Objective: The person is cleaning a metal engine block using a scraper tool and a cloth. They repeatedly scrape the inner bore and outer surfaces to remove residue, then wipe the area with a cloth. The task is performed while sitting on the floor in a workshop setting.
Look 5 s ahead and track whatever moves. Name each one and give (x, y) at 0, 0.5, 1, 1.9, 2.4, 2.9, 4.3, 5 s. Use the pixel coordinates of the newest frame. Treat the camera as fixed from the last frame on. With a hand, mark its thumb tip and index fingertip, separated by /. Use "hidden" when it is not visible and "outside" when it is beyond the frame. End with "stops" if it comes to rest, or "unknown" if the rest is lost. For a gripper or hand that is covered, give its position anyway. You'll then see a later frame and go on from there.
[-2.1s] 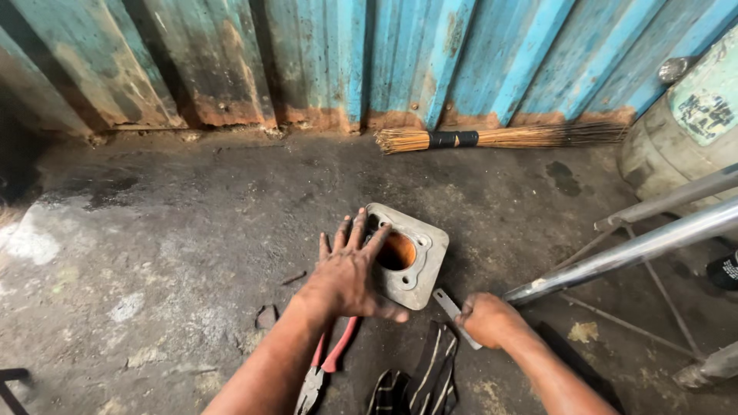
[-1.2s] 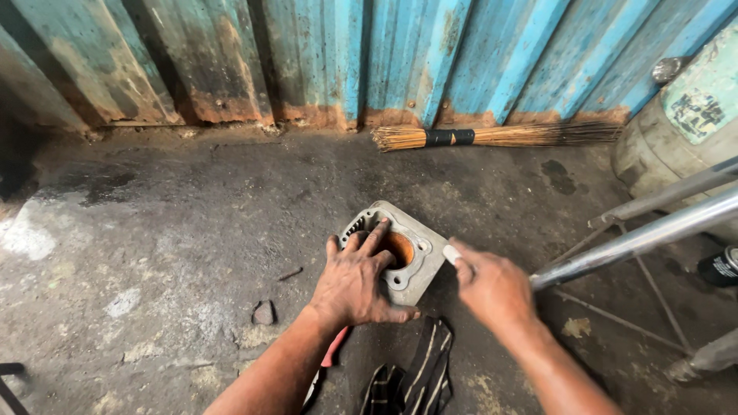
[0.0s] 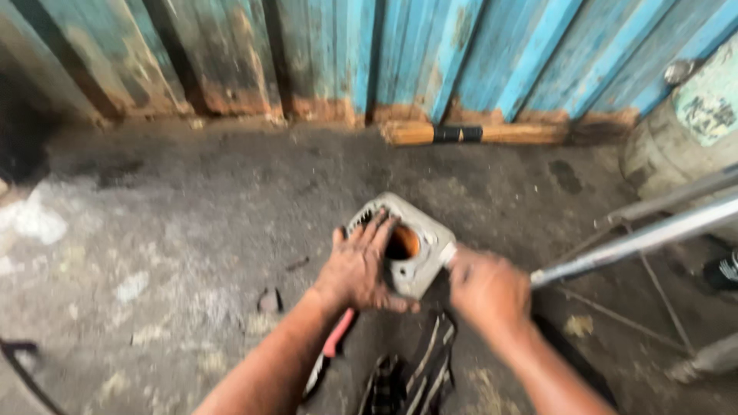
flat steel scraper blade: (453, 259) (470, 267) (488, 280) (488, 280) (488, 280) hidden hidden hidden
dark cloth with white stripes: (415, 371) (415, 371) (417, 389) (502, 314) (486, 331) stops
folded piece of brown sandpaper: hidden hidden hidden (359, 354) (368, 345) (451, 294) (422, 282) hidden
left hand: (413, 316)/(391, 215) (414, 312)/(394, 206) (395, 304)/(402, 217) (431, 299)/(423, 282) (385, 315)/(405, 251) (413, 317)/(407, 251) (410, 310)/(411, 254) (410, 317)/(409, 262)
right hand: (452, 267)/(447, 250) (459, 271)/(457, 256) (433, 390)/(406, 380) (506, 274)/(489, 285) (382, 364)/(364, 343) (458, 290)/(453, 285) (434, 280)/(429, 274) (442, 268)/(439, 261)

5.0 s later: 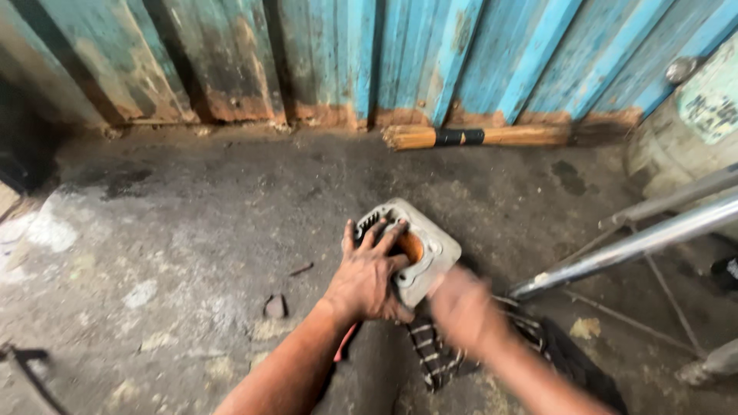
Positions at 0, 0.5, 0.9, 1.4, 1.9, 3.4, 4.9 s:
folded piece of brown sandpaper: hidden hidden hidden hidden (451, 274) (441, 278) (437, 217)
left hand: (408, 323)/(405, 267) (400, 324)/(408, 264) (399, 320)/(406, 266) (396, 325)/(404, 269) (384, 325)/(397, 275) (414, 311)/(411, 246) (401, 308)/(408, 256)
right hand: (439, 274)/(436, 266) (437, 275)/(435, 272) (441, 283)/(442, 280) (443, 283)/(440, 277) (445, 290)/(442, 283) (438, 280)/(446, 272) (447, 224)/(445, 231)

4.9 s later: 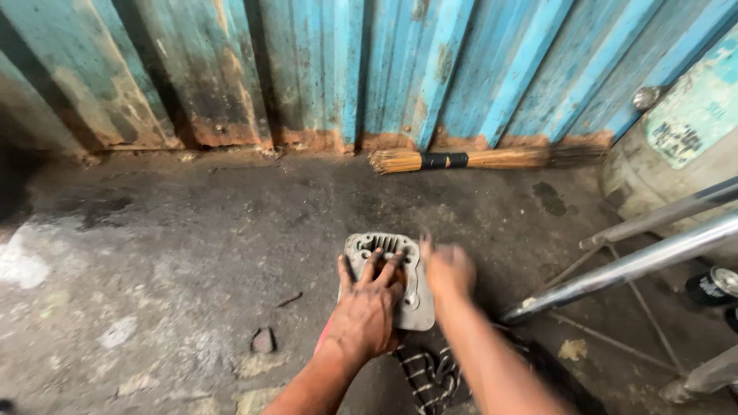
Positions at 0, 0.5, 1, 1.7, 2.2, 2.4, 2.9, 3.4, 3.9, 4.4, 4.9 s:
folded piece of brown sandpaper: (427, 240) hidden hidden (429, 302) (429, 301) (429, 301) (428, 301) (449, 295) (467, 290) (448, 276) (446, 269)
left hand: (394, 336)/(399, 281) (393, 329)/(401, 274) (389, 331)/(393, 265) (392, 336)/(402, 280) (391, 333)/(400, 284) (394, 332)/(403, 285) (391, 338)/(403, 285) (390, 341)/(406, 292) (437, 327)/(402, 250) (421, 339)/(428, 278) (425, 343)/(429, 283)
right hand: (436, 246)/(434, 253) (423, 289)/(428, 295) (418, 286)/(421, 293) (426, 299)/(428, 311) (422, 270)/(433, 285) (421, 277)/(427, 289) (422, 296)/(429, 310) (428, 257)/(432, 265) (471, 300)/(476, 298) (446, 275)/(453, 274) (448, 291)/(451, 286)

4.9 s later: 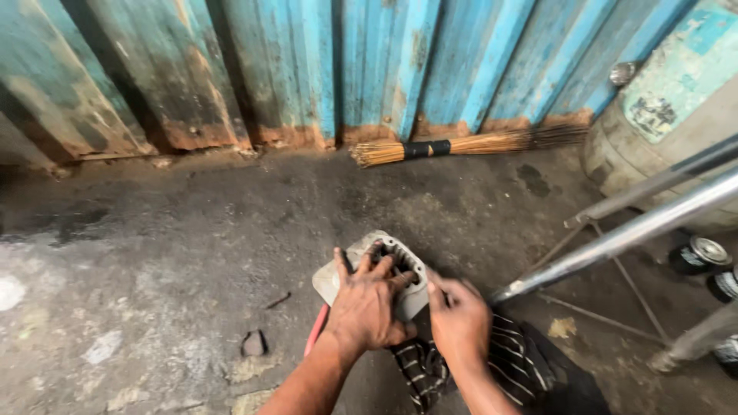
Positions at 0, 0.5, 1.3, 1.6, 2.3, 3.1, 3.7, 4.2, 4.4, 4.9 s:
folded piece of brown sandpaper: (429, 255) (426, 248) (454, 257) (436, 251) (437, 263) (424, 244) (433, 251) hidden hidden hidden
left hand: (410, 330)/(411, 270) (410, 329)/(411, 269) (409, 326)/(408, 267) (415, 333)/(412, 272) (412, 327)/(412, 267) (405, 325)/(406, 267) (410, 350)/(406, 259) (408, 355)/(402, 251) stops
right hand: (432, 276)/(434, 271) (429, 256)/(434, 258) (460, 265)/(462, 258) (435, 262)/(436, 268) (431, 262)/(435, 260) (424, 256)/(425, 255) (430, 257)/(436, 252) (415, 282)/(418, 276) (417, 272)/(420, 268) (423, 264)/(425, 259)

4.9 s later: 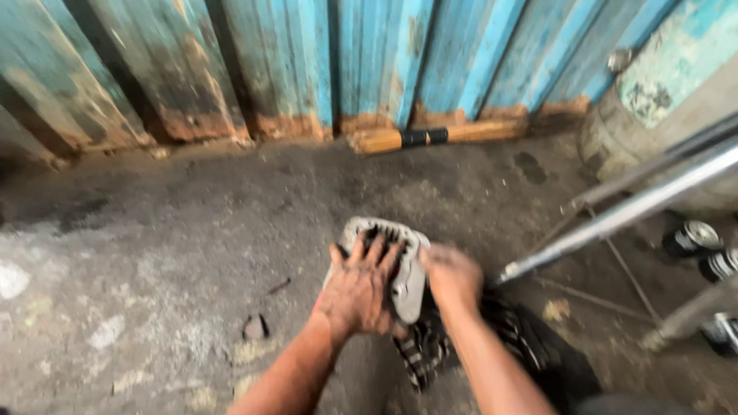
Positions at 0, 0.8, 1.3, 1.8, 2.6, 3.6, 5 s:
grey metal engine cylinder block: (379, 270) (378, 264) (378, 263) (379, 265) (374, 262) stops
left hand: (399, 334)/(395, 239) (399, 325)/(396, 228) (399, 333)/(398, 236) (404, 332)/(401, 235) (427, 320)/(394, 238) (396, 317)/(408, 253) (392, 321)/(407, 258)
right hand: (419, 250)/(422, 245) (414, 244)/(419, 248) (412, 269)/(417, 269) (417, 258)/(421, 259) (437, 253)/(441, 251) (429, 260)/(432, 258) (435, 265)/(437, 270)

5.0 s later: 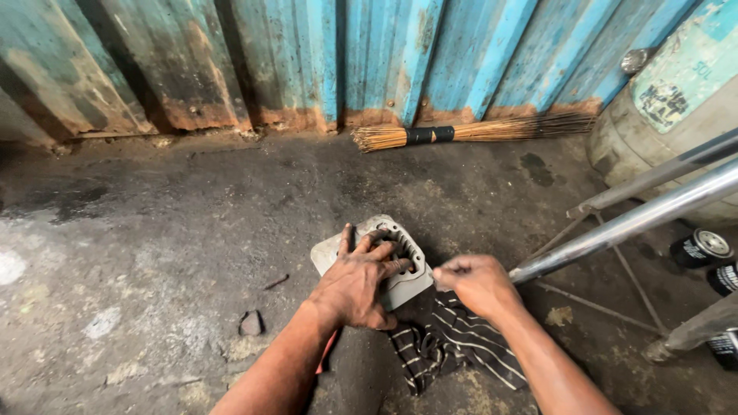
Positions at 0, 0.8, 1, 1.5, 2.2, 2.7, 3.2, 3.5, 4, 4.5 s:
dark cloth with white stripes: (454, 344) (454, 344) (454, 344) (454, 344) (454, 344) (454, 344) (444, 340) (465, 308) (441, 325) (422, 290)
folded piece of brown sandpaper: hidden (434, 284) hidden hidden hidden hidden (411, 406) stops
left hand: (391, 328)/(408, 263) (391, 328)/(406, 261) (393, 328)/(407, 262) (388, 331)/(407, 265) (388, 325)/(404, 257) (394, 329)/(408, 263) (392, 326)/(408, 259) (398, 321)/(408, 257) (402, 326)/(409, 253) (368, 345)/(374, 234)
right hand: (436, 270)/(439, 275) (428, 267)/(436, 281) (430, 267)/(440, 281) (427, 263)/(440, 274) (426, 260)/(436, 264) (430, 268)/(434, 276) (443, 326)/(449, 306) (471, 256)/(476, 264) (425, 278)/(418, 275) (400, 318)/(397, 297)

